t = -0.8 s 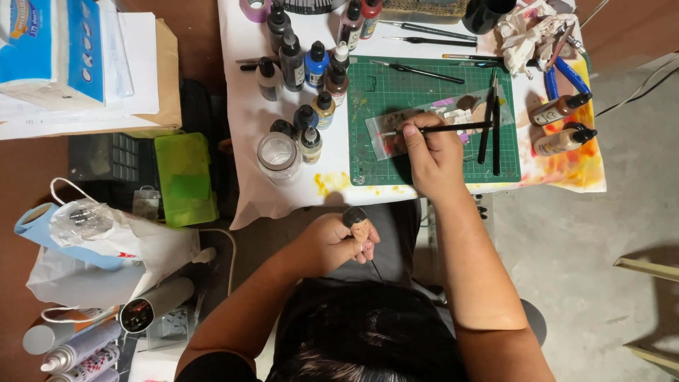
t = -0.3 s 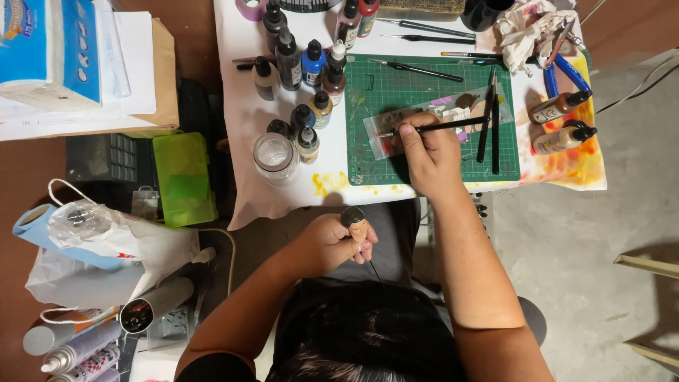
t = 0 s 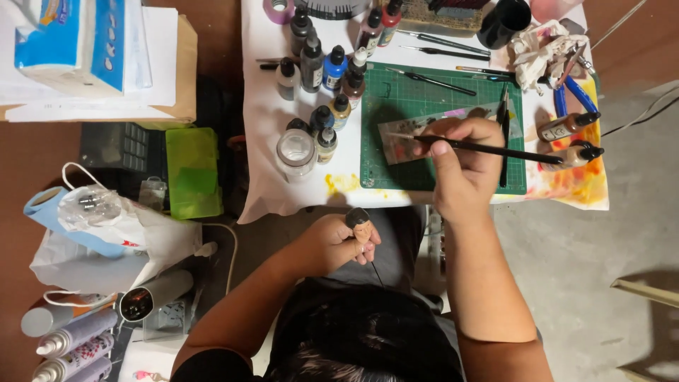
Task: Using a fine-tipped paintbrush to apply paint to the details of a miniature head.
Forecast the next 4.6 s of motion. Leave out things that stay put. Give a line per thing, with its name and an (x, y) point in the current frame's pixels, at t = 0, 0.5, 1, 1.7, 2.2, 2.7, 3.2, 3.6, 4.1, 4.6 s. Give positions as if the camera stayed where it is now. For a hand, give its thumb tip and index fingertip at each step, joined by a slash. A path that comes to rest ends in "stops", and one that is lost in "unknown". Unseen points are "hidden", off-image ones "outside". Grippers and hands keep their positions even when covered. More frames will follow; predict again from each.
black fine-tipped paintbrush: (480, 147) (386, 132) (298, 136) (292, 139) (297, 136) (296, 140) (474, 92) (490, 125) (488, 149) (484, 143)
miniature head on a thin stick: (360, 224) (347, 229) (336, 231) (330, 231) (331, 231) (330, 232) (333, 228) (362, 201) (376, 185) (375, 181)
left hand: (372, 240)/(373, 247) (348, 248)/(359, 258) (344, 252)/(349, 258) (344, 257)/(348, 264) (343, 254)/(349, 264) (343, 253)/(346, 262) (348, 251)/(350, 266) (375, 226)/(381, 230) (390, 211)/(386, 219) (388, 208)/(380, 216)
right hand: (441, 138)/(454, 137) (358, 135)/(365, 134) (301, 140)/(298, 127) (300, 130)/(299, 134) (289, 142)/(288, 137) (303, 125)/(305, 122) (528, 85)/(550, 98) (522, 154)/(516, 142) (488, 148)/(483, 136) (459, 134)/(455, 132)

